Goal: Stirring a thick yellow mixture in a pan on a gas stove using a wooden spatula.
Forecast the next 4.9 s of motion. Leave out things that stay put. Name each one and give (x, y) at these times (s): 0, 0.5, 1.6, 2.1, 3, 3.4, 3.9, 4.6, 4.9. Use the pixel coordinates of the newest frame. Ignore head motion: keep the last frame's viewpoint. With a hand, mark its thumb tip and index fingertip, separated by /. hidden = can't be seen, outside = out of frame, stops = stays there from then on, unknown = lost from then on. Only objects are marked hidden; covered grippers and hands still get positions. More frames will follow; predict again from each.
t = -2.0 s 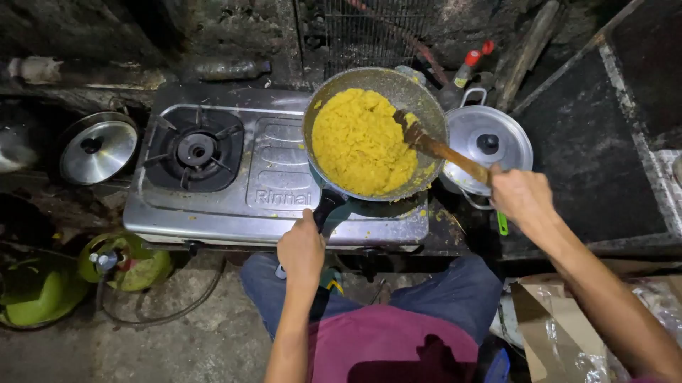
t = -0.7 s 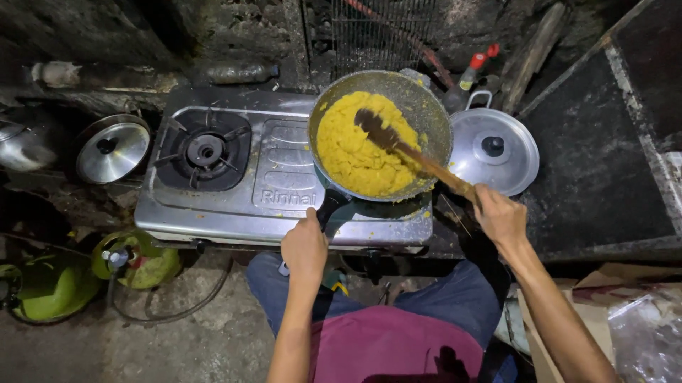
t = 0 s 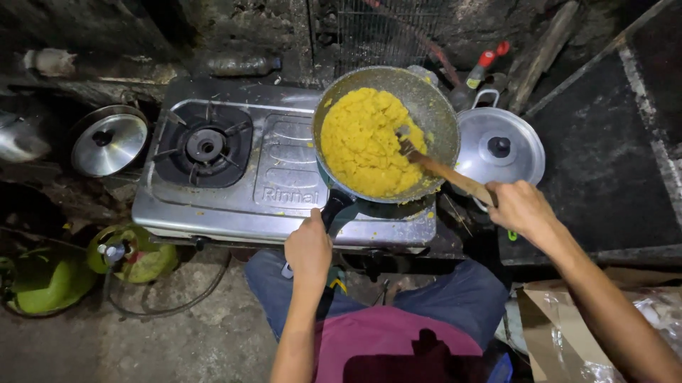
wooden spatula: (448, 174) (434, 172) (441, 182) (431, 177) (458, 162) (462, 142) (468, 177) (433, 182) (427, 179)
right hand: (501, 210)/(491, 191) (466, 216)/(467, 194) (483, 217)/(478, 202) (462, 213)/(460, 193) (520, 178)/(506, 166) (535, 171)/(530, 147) (526, 204)/(528, 193) (461, 220)/(458, 202) (453, 223)/(451, 208)

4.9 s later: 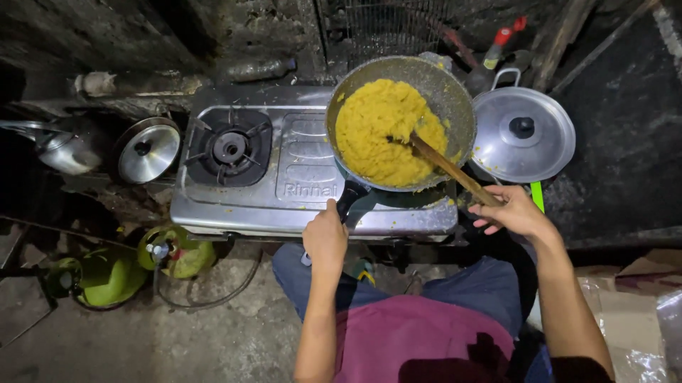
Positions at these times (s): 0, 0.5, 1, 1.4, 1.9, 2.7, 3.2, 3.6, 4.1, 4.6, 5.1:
wooden spatula: (448, 167) (438, 160) (469, 148) (478, 144) (462, 168) (453, 156) (477, 144) (491, 146) (500, 145) (448, 183) (406, 172)
right hand: (477, 211)/(475, 196) (468, 215)/(455, 215) (504, 210)/(516, 191) (534, 170)/(538, 166) (510, 202)/(499, 185) (477, 220)/(471, 210) (522, 201)/(528, 179) (551, 185)/(552, 174) (580, 146)/(591, 148) (494, 214)/(486, 199) (441, 232)/(437, 217)

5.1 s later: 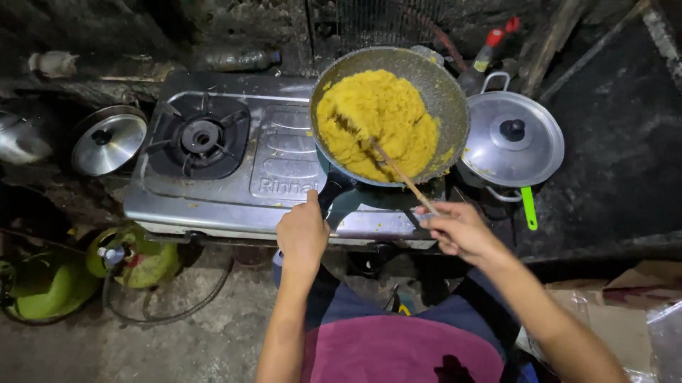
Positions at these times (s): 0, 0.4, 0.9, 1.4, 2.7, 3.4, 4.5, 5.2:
wooden spatula: (390, 164) (414, 181) (414, 180) (411, 187) (440, 168) (425, 161) (432, 155) (442, 142)
right hand: (424, 226)/(420, 211) (433, 229)/(411, 221) (436, 229)/(408, 218) (432, 231)/(400, 221) (472, 211)/(485, 201) (438, 220)/(437, 210) (458, 216)/(470, 197) (515, 185)/(504, 171)

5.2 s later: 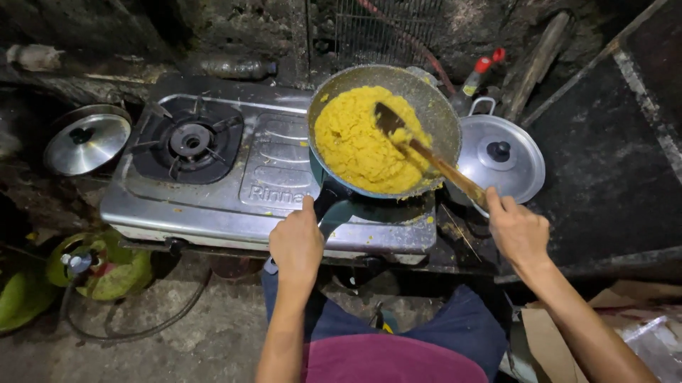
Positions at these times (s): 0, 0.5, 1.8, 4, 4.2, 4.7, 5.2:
wooden spatula: (433, 159) (451, 104) (497, 108) hidden (429, 212) (448, 203) (387, 193)
left hand: (307, 220)/(307, 206) (310, 220)/(307, 209) (311, 226)/(310, 216) (319, 232)/(319, 209) (320, 229)/(318, 205) (314, 227)/(310, 209) (314, 230)/(308, 210)
right hand: (502, 203)/(491, 189) (529, 124)/(528, 120) (574, 114)/(576, 113) unknown

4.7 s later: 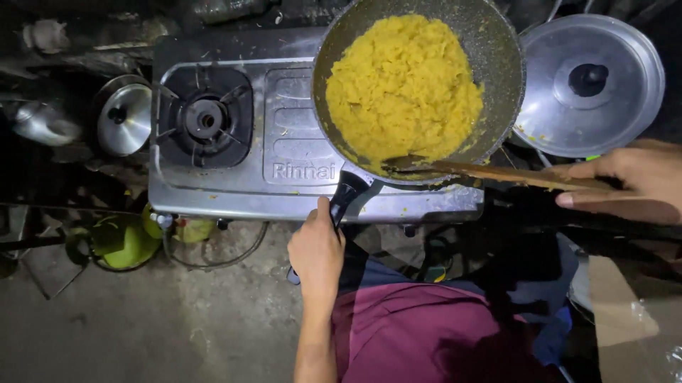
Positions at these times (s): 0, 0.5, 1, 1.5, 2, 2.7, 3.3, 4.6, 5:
wooden spatula: (506, 176) (419, 174) (542, 109) (513, 123) (531, 189) (419, 152) (512, 145) (475, 132) (500, 160)
speckled pan with yellow mixture: (419, 85) (421, 86) (425, 87) (420, 90) (421, 88) (420, 84) (423, 83) (428, 91) (427, 96)
left hand: (331, 228)/(323, 208) (332, 230)/(322, 209) (333, 231)/(324, 208) (331, 232)/(323, 212) (332, 229)/(323, 209) (333, 228)/(325, 212) (335, 226)/(322, 207) (344, 222)/(323, 211) (348, 223)/(326, 211)
right hand: (568, 205)/(560, 183) (487, 219)/(480, 227) (604, 203)/(596, 167) (605, 198)/(610, 171) (611, 222)/(592, 198) (482, 185)/(492, 207) (549, 228)/(564, 190) (505, 207)/(545, 162) (538, 239)/(577, 198)

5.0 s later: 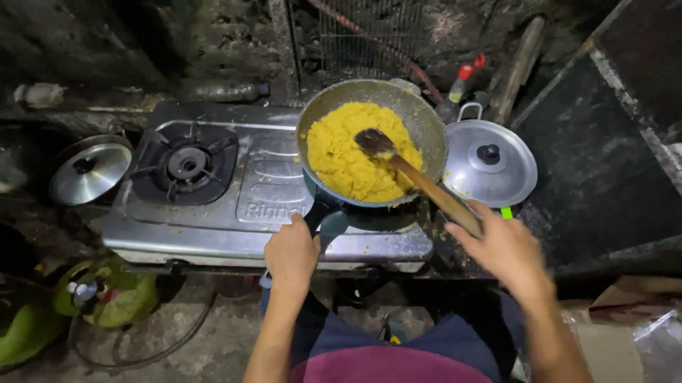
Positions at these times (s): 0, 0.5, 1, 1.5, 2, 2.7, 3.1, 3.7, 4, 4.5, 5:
wooden spatula: (420, 180) (384, 165) (429, 188) (430, 206) (460, 185) (474, 204) (429, 193) (423, 194) (417, 193) (437, 202) (435, 212)
left hand: (312, 239)/(295, 228) (301, 238)/(295, 232) (300, 239)/(295, 232) (301, 240)/(295, 227) (299, 239)/(295, 232) (303, 241)/(295, 231) (302, 242)/(296, 232) (299, 238)/(297, 232) (301, 242)/(296, 232) stops
right hand: (450, 230)/(472, 207) (431, 215)/(432, 191) (475, 239)/(491, 216) (496, 257)/(498, 226) (511, 234)/(517, 210) (544, 267)/(547, 229) (475, 242)/(482, 207) (445, 252)/(457, 241) (453, 255)/(446, 266) (473, 274)/(456, 262) (470, 272)/(472, 259)

